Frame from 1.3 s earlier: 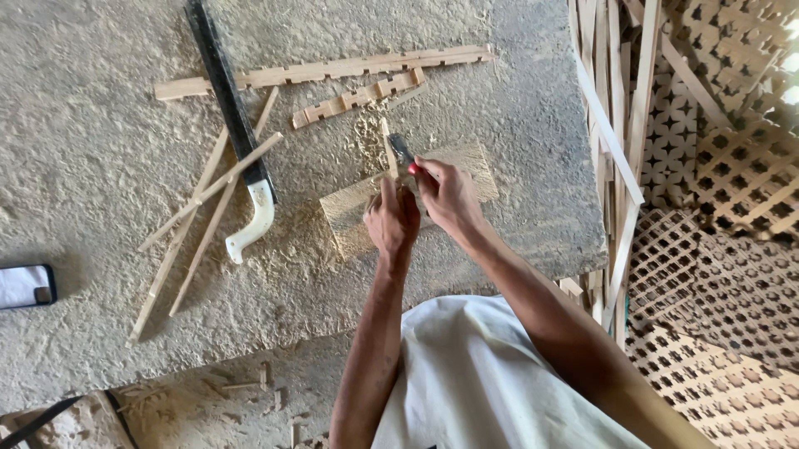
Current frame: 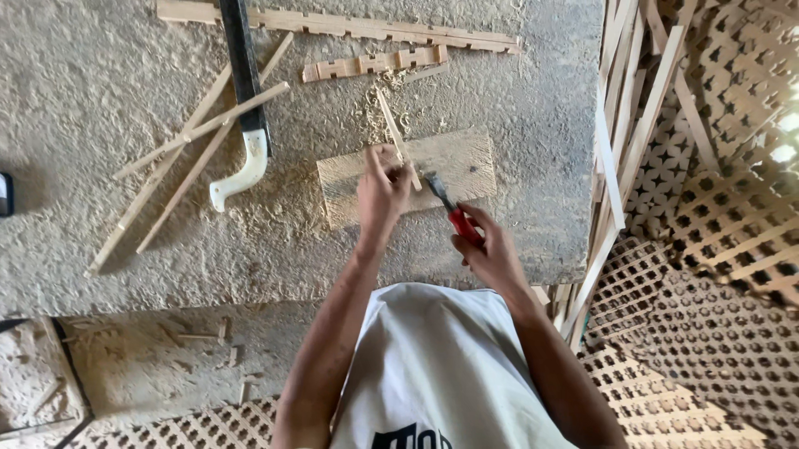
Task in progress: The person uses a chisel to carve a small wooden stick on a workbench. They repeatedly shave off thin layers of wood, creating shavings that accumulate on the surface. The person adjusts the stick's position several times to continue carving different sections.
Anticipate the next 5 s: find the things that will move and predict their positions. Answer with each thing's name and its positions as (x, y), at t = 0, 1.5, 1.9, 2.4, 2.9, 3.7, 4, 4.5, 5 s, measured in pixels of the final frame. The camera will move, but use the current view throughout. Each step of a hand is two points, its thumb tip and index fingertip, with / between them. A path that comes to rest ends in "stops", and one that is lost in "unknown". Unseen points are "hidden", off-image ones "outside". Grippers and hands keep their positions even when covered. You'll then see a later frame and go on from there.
red-handled chisel: (454, 215) (427, 181) (421, 180) (419, 173) (421, 175) (419, 182) (418, 179) (419, 168) (422, 178)
left hand: (405, 164)/(391, 151) (384, 148)/(400, 157) (397, 149)/(407, 157) (396, 144)/(402, 156) (380, 136)/(398, 144) (397, 151)/(408, 156) (397, 153)/(403, 165) (409, 148)/(415, 175) (391, 142)/(406, 151)
right hand: (454, 239)/(458, 207) (430, 200)/(425, 166) (427, 197)/(423, 166) (420, 191)/(416, 159) (424, 192)/(420, 160) (421, 199)/(420, 169) (419, 195)/(417, 166) (421, 187)/(418, 156) (423, 193)/(421, 163)

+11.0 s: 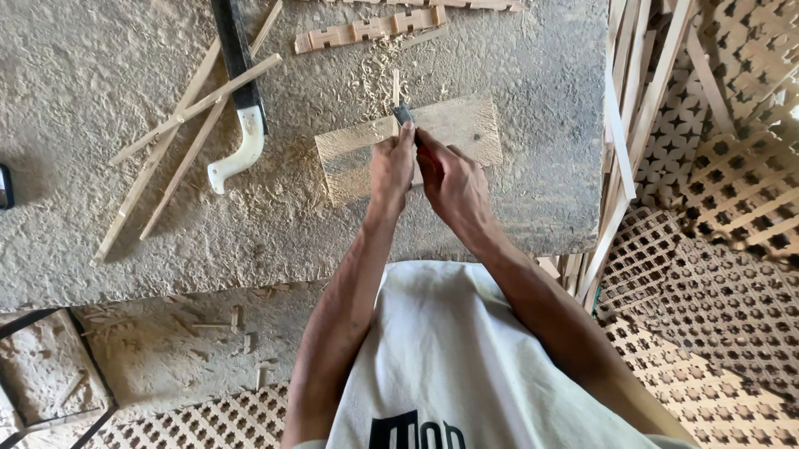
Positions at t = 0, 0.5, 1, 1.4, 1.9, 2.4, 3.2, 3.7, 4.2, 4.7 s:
red-handled chisel: (421, 147) (477, 124) (460, 175) (431, 159) (419, 150) (415, 145) (415, 136) (418, 133) (428, 121) (453, 146)
small thin wooden stick: (397, 125) (423, 137) (403, 141) (398, 132) (389, 133) (385, 129) (388, 131) (397, 129) (414, 136) (400, 139)
left hand: (407, 130)/(416, 157) (427, 142)/(436, 174) (404, 150)/(417, 149) (406, 138)/(418, 150) (402, 134)/(409, 160) (398, 129)/(405, 161) (395, 124)/(414, 150) (405, 121)/(415, 137) (421, 126)/(429, 166) (397, 121)/(423, 138)
right hand: (423, 156)/(420, 132) (473, 140)/(477, 111) (458, 196)/(462, 161) (433, 177)/(428, 146) (423, 174)/(419, 143) (419, 164)/(413, 136) (418, 156)/(414, 127) (423, 151)/(420, 123) (433, 140)/(429, 109) (453, 165)/(451, 132)

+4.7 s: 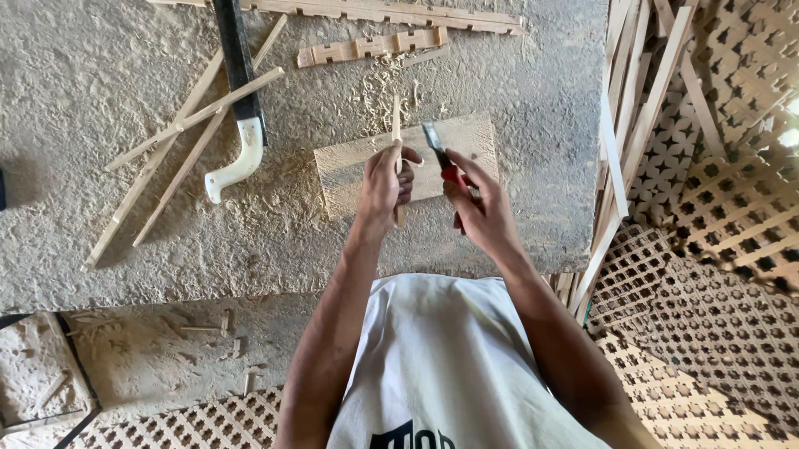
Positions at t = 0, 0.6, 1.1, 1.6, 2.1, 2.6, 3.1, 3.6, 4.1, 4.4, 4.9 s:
red-handled chisel: (448, 168) (419, 174) (415, 164) (416, 159) (414, 165) (418, 162) (422, 146) (446, 170) (418, 170) (412, 172) (410, 169)
small thin wooden stick: (397, 160) (393, 166) (387, 168) (390, 166) (400, 169) (398, 167) (407, 181) (383, 160) (389, 167) (384, 175) (386, 174)
left hand: (394, 142)/(419, 159) (398, 148)/(411, 175) (396, 142)/(403, 181) (394, 130)/(399, 171) (403, 138)/(421, 167) (403, 132)/(412, 167) (412, 144)/(425, 180) (379, 141)/(398, 150) (398, 152)/(405, 170) (392, 155)/(397, 180) (392, 148)/(399, 175)
right hand: (448, 188)/(447, 155) (425, 193)/(419, 162) (416, 180)/(413, 150) (415, 176)/(413, 144) (423, 186)/(418, 155) (420, 177)/(417, 147) (427, 164)/(422, 131) (447, 184)/(449, 155) (422, 187)/(418, 158) (413, 187)/(411, 160) (409, 181)/(406, 152)

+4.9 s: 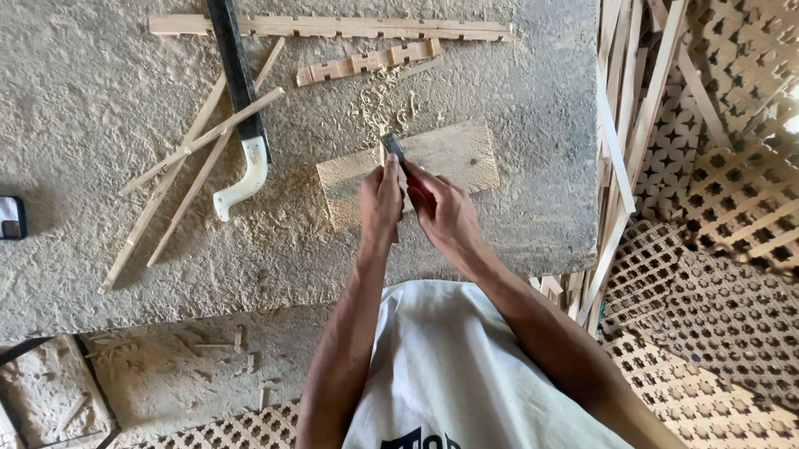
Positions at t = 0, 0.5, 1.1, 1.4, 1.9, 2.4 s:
small thin wooden stick: (388, 185) (385, 189) (398, 183) (394, 189) (390, 193) (404, 204)
left hand: (392, 159)/(401, 185) (395, 160)/(402, 191) (396, 154)/(403, 180) (397, 161)/(408, 190) (389, 158)/(400, 192) (408, 164)/(420, 200)
right hand: (410, 190)/(406, 162) (412, 192)/(408, 160) (425, 200)/(420, 173) (423, 200)/(418, 170) (413, 192)/(408, 163) (426, 180)/(421, 151)

